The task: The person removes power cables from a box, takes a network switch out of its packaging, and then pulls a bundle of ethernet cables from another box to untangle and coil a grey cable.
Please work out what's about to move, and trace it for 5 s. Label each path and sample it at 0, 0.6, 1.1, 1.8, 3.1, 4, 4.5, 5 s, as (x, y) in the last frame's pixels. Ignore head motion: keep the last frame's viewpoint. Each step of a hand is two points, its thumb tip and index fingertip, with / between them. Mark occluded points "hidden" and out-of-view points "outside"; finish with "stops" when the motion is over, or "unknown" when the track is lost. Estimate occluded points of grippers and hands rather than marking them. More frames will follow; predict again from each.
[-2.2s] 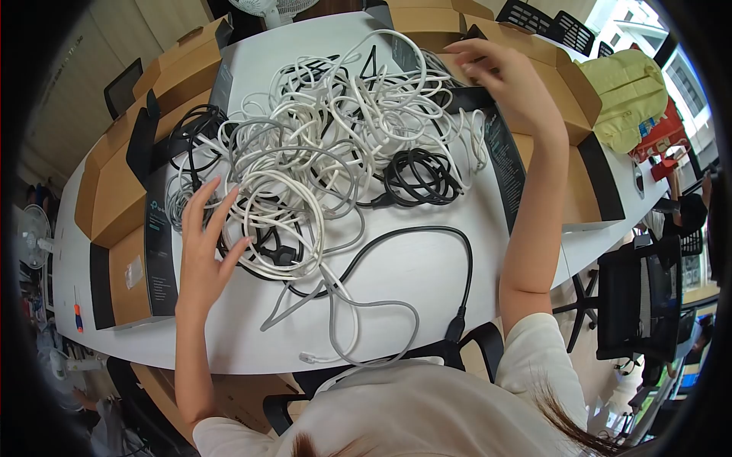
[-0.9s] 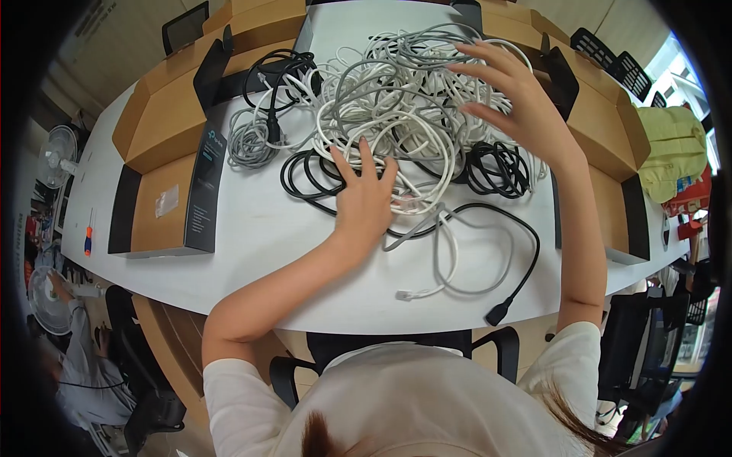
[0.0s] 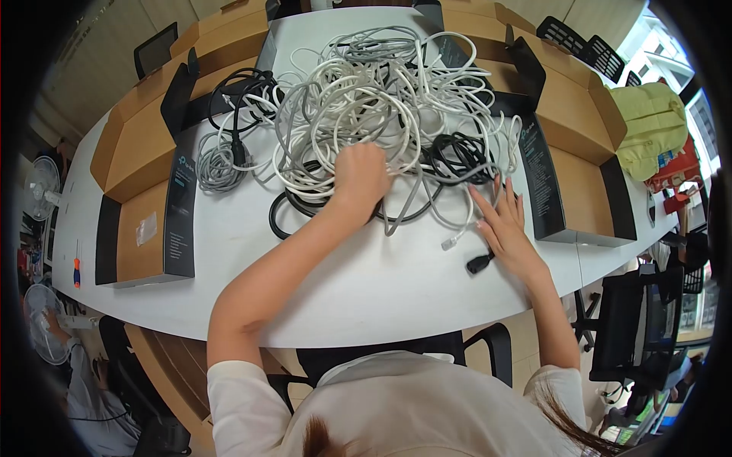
grey ethernet cable: (377, 46) (377, 46) (353, 49) (381, 22) (310, 199) (330, 250) (343, 267) (236, 260)
tangle of white and grey cables: (372, 120) (355, 119) stops
left hand: (391, 173)/(369, 171) (302, 232)/(300, 227) (292, 230)/(292, 228) (273, 227)/(304, 203) (297, 240)/(272, 179) (242, 238)/(301, 280) (274, 310)/(303, 318) (138, 336)/(148, 249)
right hand: (481, 223)/(471, 191) (501, 188)/(497, 172) (377, 54)/(372, 44) (471, 10)/(448, 4) (424, 103)/(393, 90) (375, 189)/(355, 162) (431, 104)/(427, 88) (376, 154)/(372, 124)

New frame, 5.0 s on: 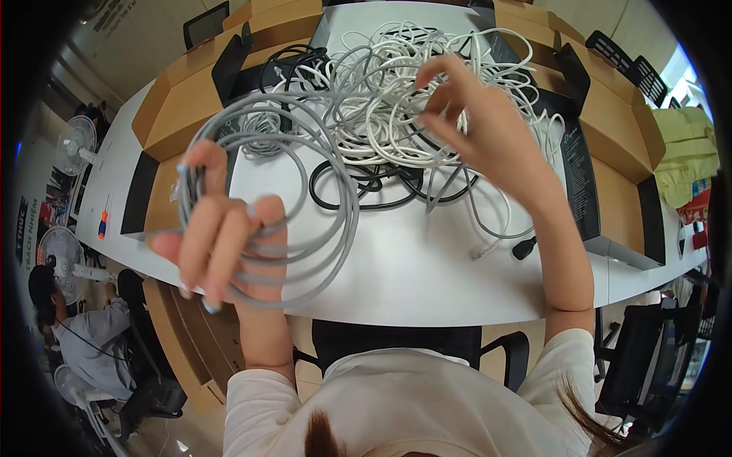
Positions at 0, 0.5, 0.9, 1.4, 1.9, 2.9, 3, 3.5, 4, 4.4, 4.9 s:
grey ethernet cable: (272, 197) (247, 185) (265, 161) (278, 174) (168, 226) (310, 246) (306, 251) (329, 241) (222, 215) (338, 214) (320, 226)
left hand: (149, 248)/(186, 162) (229, 153)/(228, 102) (207, 113)/(219, 110) (174, 138)/(183, 165) (93, 271)/(107, 274) (279, 371)/(308, 362) (269, 371)/(300, 364) (336, 352)/(356, 341) (149, 338)/(189, 332) (333, 294)/(361, 283) (262, 271)/(361, 260)
right hand: (425, 121)/(423, 91) (368, 216)/(353, 212) (352, 205)/(354, 195) (359, 197)/(363, 186) (409, 147)/(400, 145) (356, 175)/(334, 159) (353, 181)/(334, 165) (369, 154)/(336, 164) (422, 98)/(407, 85) (401, 157)/(371, 136) (348, 308)/(330, 298)

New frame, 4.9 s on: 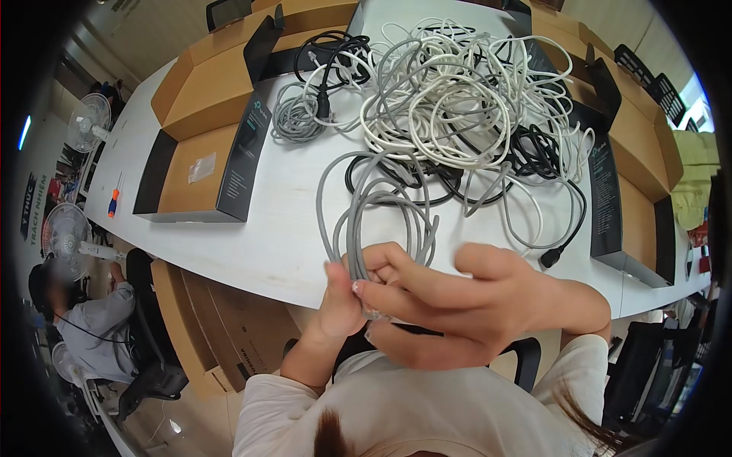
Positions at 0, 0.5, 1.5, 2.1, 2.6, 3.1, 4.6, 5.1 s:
grey ethernet cable: (380, 223) (386, 222) (477, 292) (269, 203) (271, 194) (398, 217) (391, 228) (410, 258)
left hand: (314, 269)/(410, 260) (415, 289)/(435, 263) (439, 359)/(447, 345) (174, 233)/(179, 222) (218, 197)/(240, 163) (444, 291)/(440, 217) (261, 201)/(326, 222) (311, 185)/(362, 251)
right hand: (405, 310)/(392, 301) (444, 329)/(430, 311) (554, 89)/(541, 71) (441, 179)/(418, 163) (402, 291)/(380, 279) (411, 260)/(433, 241) (441, 133)/(424, 116) (404, 213)/(393, 173)

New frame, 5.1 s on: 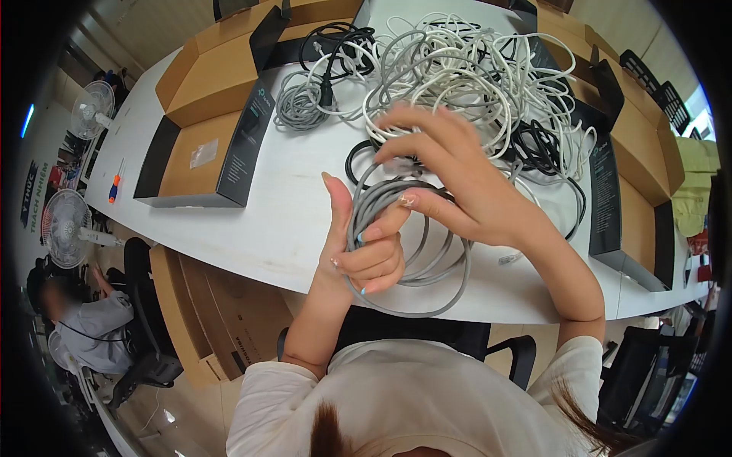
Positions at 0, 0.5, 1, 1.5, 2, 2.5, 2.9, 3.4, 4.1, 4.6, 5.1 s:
grey ethernet cable: (406, 240) (397, 192) (399, 193) (382, 185) (298, 169) (322, 182) (271, 162) (365, 196) (395, 193) (450, 235) (402, 210)
left hand: (310, 166)/(359, 231) (259, 266)/(389, 196) (281, 204)/(340, 254) (275, 198)/(325, 250) (202, 226)/(260, 244) (231, 191)/(266, 228) (194, 188)/(220, 211) (288, 225)/(319, 237) (382, 245)/(425, 238) (429, 273)/(437, 271) (305, 204)/(342, 227)
right hand: (402, 194)/(392, 155) (429, 127)/(412, 115) (426, 143)/(397, 122) (443, 121)/(437, 72) (418, 144)/(407, 160) (441, 116)/(423, 132) (452, 111)/(438, 133) (485, 89)/(465, 97) (420, 257)/(383, 226) (444, 160)/(437, 157) (476, 98)/(459, 107)

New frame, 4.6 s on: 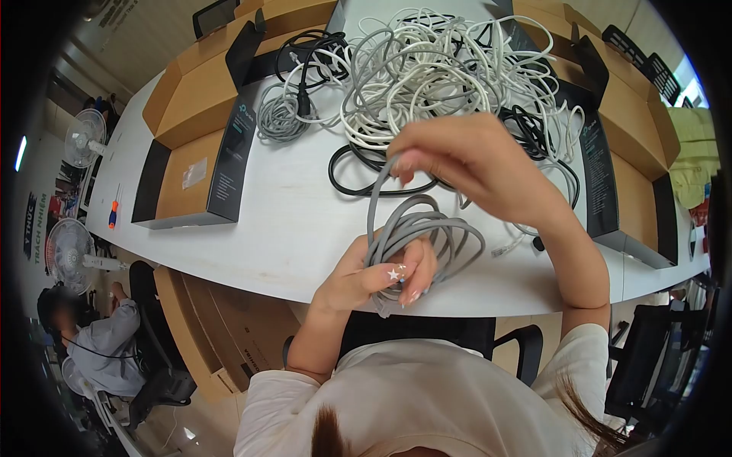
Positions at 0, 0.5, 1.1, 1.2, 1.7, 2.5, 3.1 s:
grey ethernet cable: (421, 234) (371, 214) (281, 168) (278, 166) (275, 171) (310, 173) (372, 218)
left hand: (404, 274)/(414, 271) (274, 218)/(311, 237) (217, 200)/(246, 196) (220, 201)/(251, 194) (200, 205)/(231, 194) (244, 191)/(275, 195) (306, 218)/(363, 209)
right hand: (406, 160)/(401, 157) (439, 90)/(425, 101) (389, 176)/(383, 156) (382, 193)/(382, 179) (391, 269)/(367, 251) (393, 149)/(371, 122) (407, 171)/(365, 151)

